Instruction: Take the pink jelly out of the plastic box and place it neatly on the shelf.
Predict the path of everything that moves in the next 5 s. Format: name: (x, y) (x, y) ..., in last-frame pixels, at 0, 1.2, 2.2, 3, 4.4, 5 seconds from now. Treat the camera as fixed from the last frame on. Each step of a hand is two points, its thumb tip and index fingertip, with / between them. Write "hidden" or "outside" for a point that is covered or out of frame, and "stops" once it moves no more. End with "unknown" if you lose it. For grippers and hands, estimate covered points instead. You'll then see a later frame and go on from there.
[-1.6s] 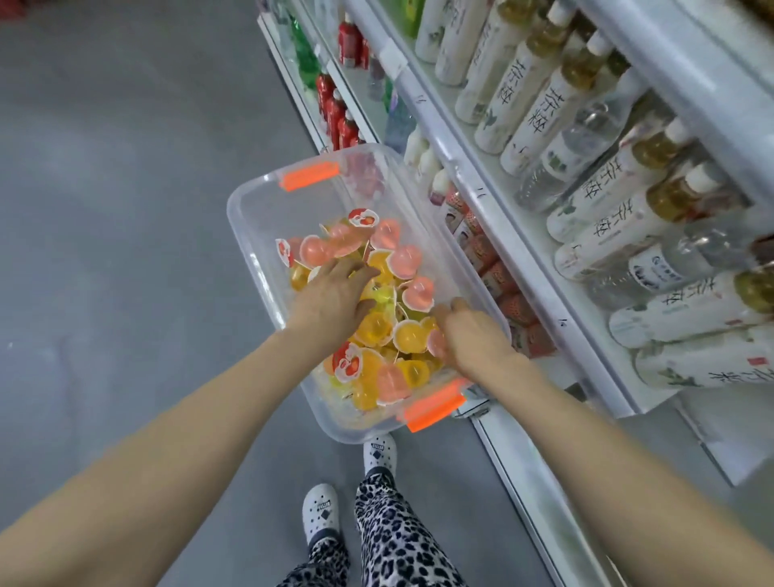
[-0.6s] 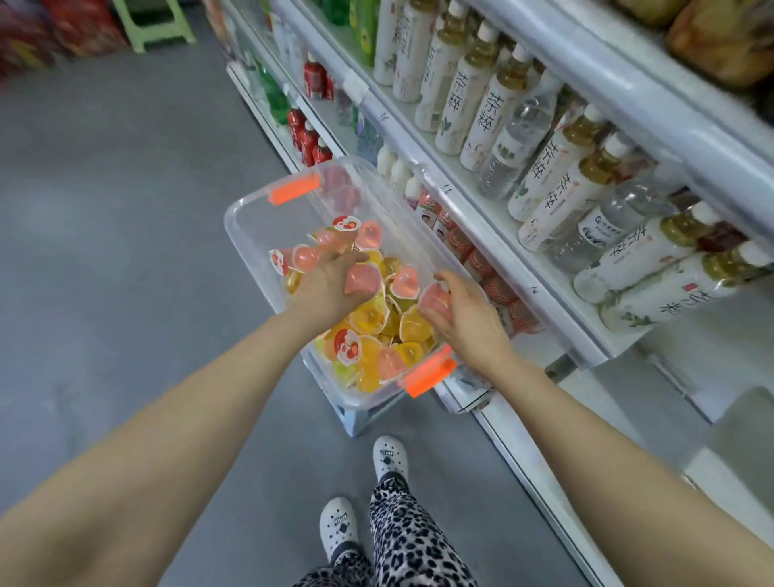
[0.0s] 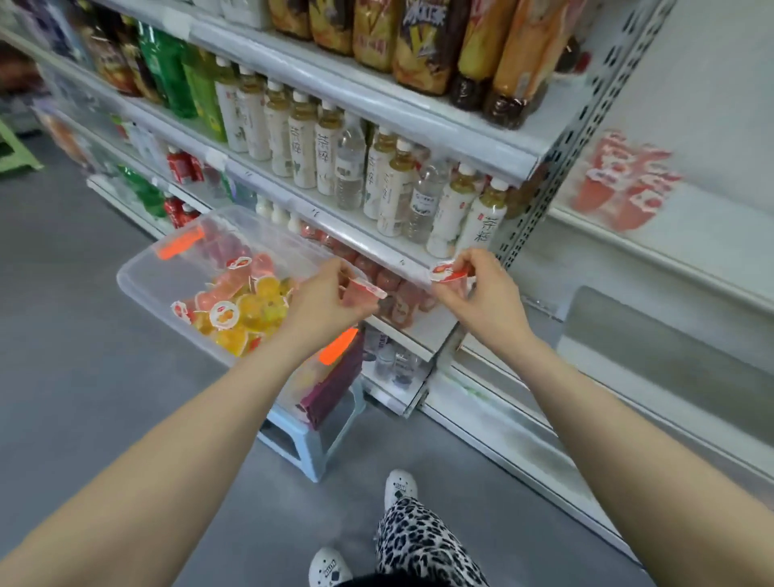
pink jelly cup: (450, 277) (725, 186) (696, 173) stops
pink jelly cup: (363, 293) (711, 203) (690, 194) stops
left hand: (382, 308)/(356, 279) (751, 209)/(729, 181) (727, 202)/(704, 177) (744, 168)/(740, 137) (266, 316)/(262, 301) (283, 333)/(285, 310)
right hand: (435, 286)/(454, 276) (731, 187)/(738, 177) (707, 186)/(714, 165) outside/(770, 149) (331, 286)/(306, 275) (308, 285)/(293, 278)

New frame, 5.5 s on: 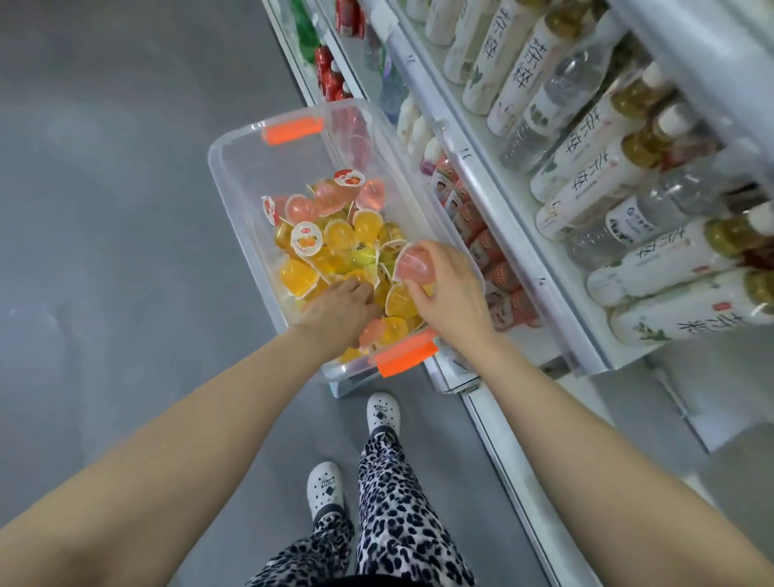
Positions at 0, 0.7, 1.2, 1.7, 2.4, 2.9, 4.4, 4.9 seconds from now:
pink jelly cup: (415, 265) (507, 341) outside outside outside outside hidden hidden
pink jelly cup: (373, 333) (406, 313) (723, 510) outside outside outside hidden hidden
left hand: (360, 336)/(381, 305) (416, 353)/(408, 296) (707, 551)/(737, 475) outside outside outside (319, 283)/(330, 244) (295, 229)/(303, 200)
right hand: (411, 283)/(414, 255) (487, 354)/(521, 321) outside outside outside outside (394, 324)/(406, 287) (373, 196)/(364, 183)

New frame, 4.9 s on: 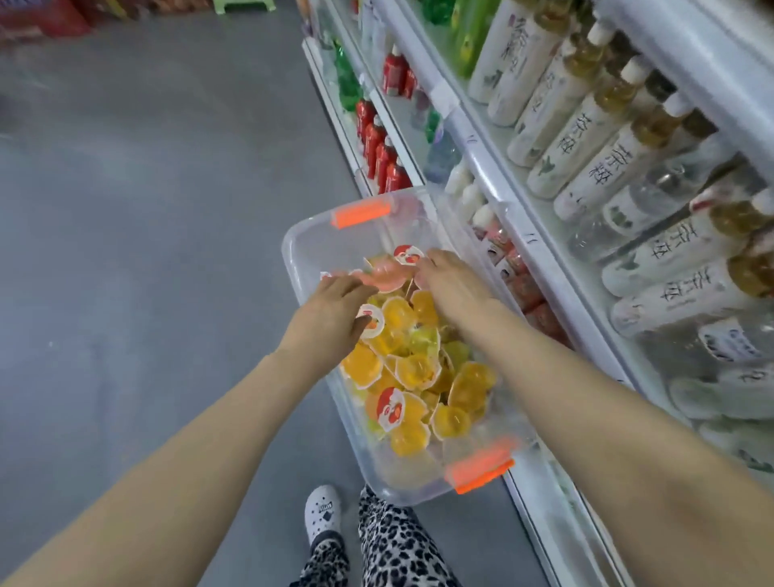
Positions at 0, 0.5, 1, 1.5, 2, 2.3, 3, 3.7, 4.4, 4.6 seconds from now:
pink jelly cup: (437, 302) (435, 280) (430, 326) (471, 344) outside outside hidden outside outside outside
pink jelly cup: (387, 277) (387, 277) (386, 279) (397, 295) (567, 493) outside hidden outside outside outside
left hand: (363, 324)/(371, 294) (375, 281)/(382, 254) (381, 284)/(378, 261) (405, 315)/(394, 274) (568, 525)/(569, 469) outside unknown
right hand: (435, 283)/(424, 267) (463, 300)/(453, 290) (446, 340)/(441, 315) (455, 357)/(475, 331) (651, 577)/(711, 561) outside unknown

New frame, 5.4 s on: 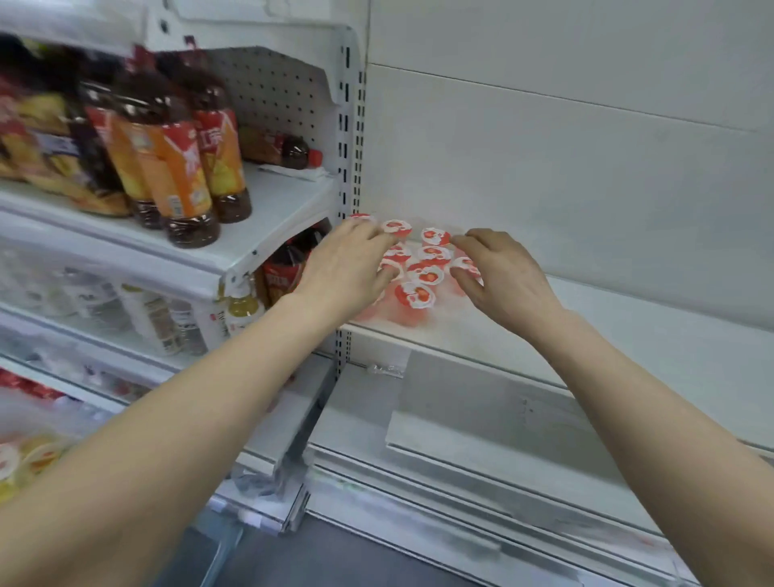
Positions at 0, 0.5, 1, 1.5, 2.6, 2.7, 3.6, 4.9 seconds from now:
pink jelly cup: hidden hidden outside outside outside outside (88, 512) (459, 293)
pink jelly cup: outside outside outside outside outside outside outside (426, 340)
left hand: (398, 267)/(395, 236) (52, 444)/(55, 403) outside outside outside outside (54, 554)/(51, 502) (435, 355)/(415, 307)
right hand: (458, 271)/(456, 243) (161, 418)/(168, 382) outside outside outside outside (113, 503)/(143, 474) (448, 300)/(461, 286)

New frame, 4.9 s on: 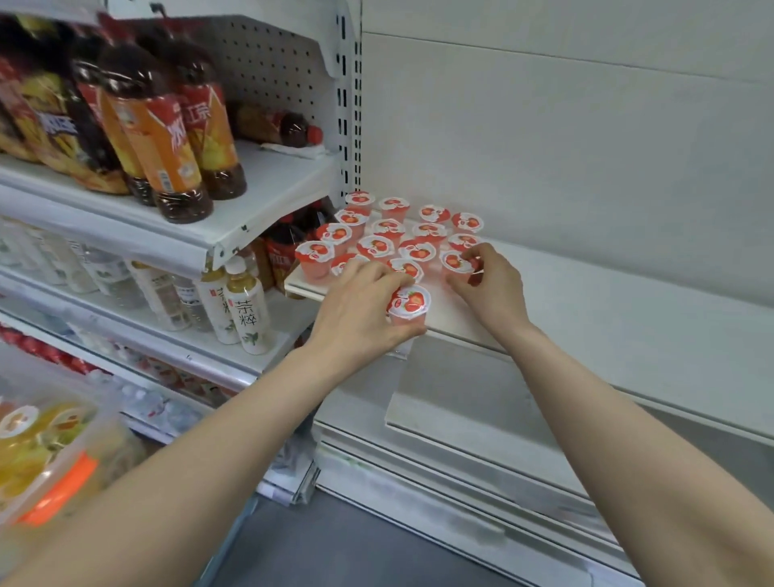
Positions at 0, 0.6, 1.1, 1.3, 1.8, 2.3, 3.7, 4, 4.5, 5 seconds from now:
pink jelly cup: (409, 305) (451, 292) (444, 289) stops
pink jelly cup: outside outside outside outside outside outside (23, 413) (16, 392) (125, 409) (372, 366)
pink jelly cup: outside outside outside outside outside outside outside outside (5, 430) (243, 380)
left hand: (425, 324)/(408, 277) (462, 308)/(449, 269) (426, 285)/(413, 255) (338, 291)/(333, 263) outside outside outside outside (26, 456)/(33, 404) (260, 412)/(264, 361)
right hand: (447, 274)/(462, 260) (488, 270)/(492, 243) (479, 267)/(480, 240) (416, 280)/(419, 250) (93, 418)/(106, 385) outside (16, 432)/(6, 399) outside/(14, 379) (107, 430)/(126, 386) (354, 370)/(373, 349)

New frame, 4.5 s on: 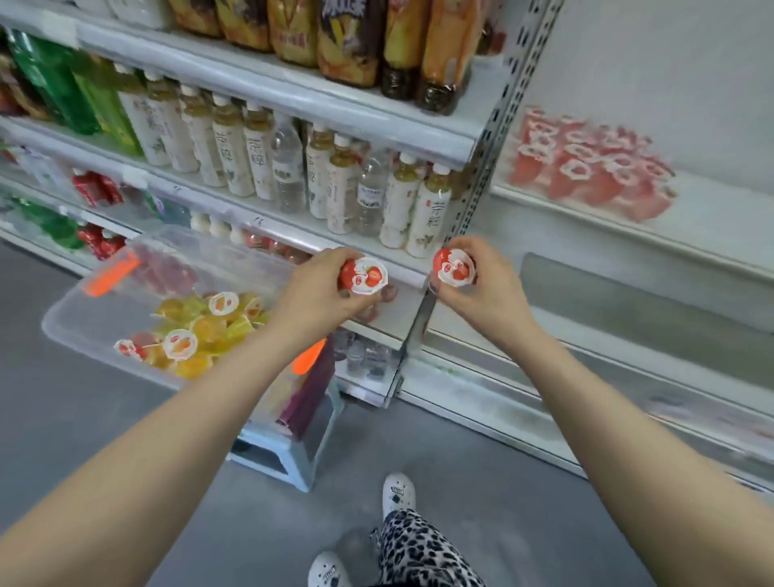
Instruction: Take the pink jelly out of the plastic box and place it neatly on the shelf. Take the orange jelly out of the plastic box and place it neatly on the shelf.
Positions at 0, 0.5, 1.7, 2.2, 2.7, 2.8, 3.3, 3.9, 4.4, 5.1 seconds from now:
pink jelly cup: (453, 267) (718, 234) (720, 156) (708, 150) (709, 149) (709, 149) (709, 149) hidden hidden hidden
pink jelly cup: (364, 276) (590, 242) (751, 170) (743, 167) (727, 168) (726, 169) (738, 169) hidden hidden hidden
left hand: (383, 297)/(364, 261) (611, 265)/(584, 232) (755, 178)/(735, 167) (745, 175)/(723, 173) (727, 175)/(706, 169) (727, 176)/(705, 168) (704, 160)/(704, 129) (474, 234)/(460, 207) (224, 380)/(215, 362) (129, 337)/(129, 332)
right hand: (434, 284)/(445, 251) (682, 239)/(697, 223) (701, 165)/(702, 157) (702, 171)/(698, 149) (732, 168)/(724, 150) (734, 168)/(727, 151) (758, 159)/(749, 140) (542, 222)/(531, 188) (307, 327)/(294, 307) (142, 315)/(123, 318)

